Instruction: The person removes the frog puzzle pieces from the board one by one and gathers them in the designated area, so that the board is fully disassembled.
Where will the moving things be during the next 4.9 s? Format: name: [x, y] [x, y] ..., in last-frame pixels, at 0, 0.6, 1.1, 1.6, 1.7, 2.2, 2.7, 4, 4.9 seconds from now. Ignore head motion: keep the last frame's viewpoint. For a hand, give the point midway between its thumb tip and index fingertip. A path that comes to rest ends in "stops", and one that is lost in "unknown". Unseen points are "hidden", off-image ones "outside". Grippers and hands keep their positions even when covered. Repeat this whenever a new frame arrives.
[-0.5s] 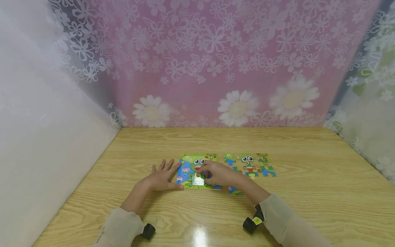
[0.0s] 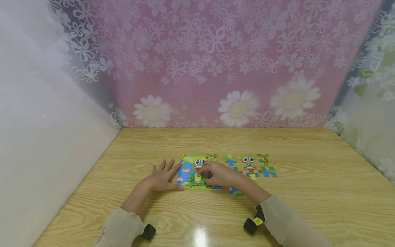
frog belly puzzle piece: [197, 179] [202, 176] [216, 173] [239, 176] [243, 178] [255, 186] [257, 189] stops
right hand: [205, 177] [209, 174] [225, 172] [247, 175] [251, 176] [263, 185] [264, 189] [263, 187] [228, 179]

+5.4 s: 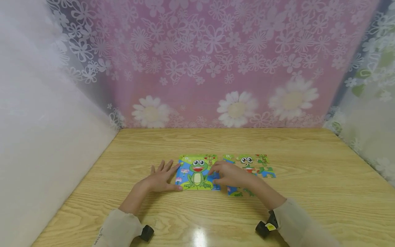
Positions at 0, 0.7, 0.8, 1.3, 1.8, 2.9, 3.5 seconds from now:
blue pond corner puzzle piece: [214, 184] [214, 182] [214, 182] [214, 180] [219, 174] [269, 178] [276, 186]
right hand: [214, 179] [213, 181] [213, 181] [213, 181] [221, 174] [271, 179] [279, 189]

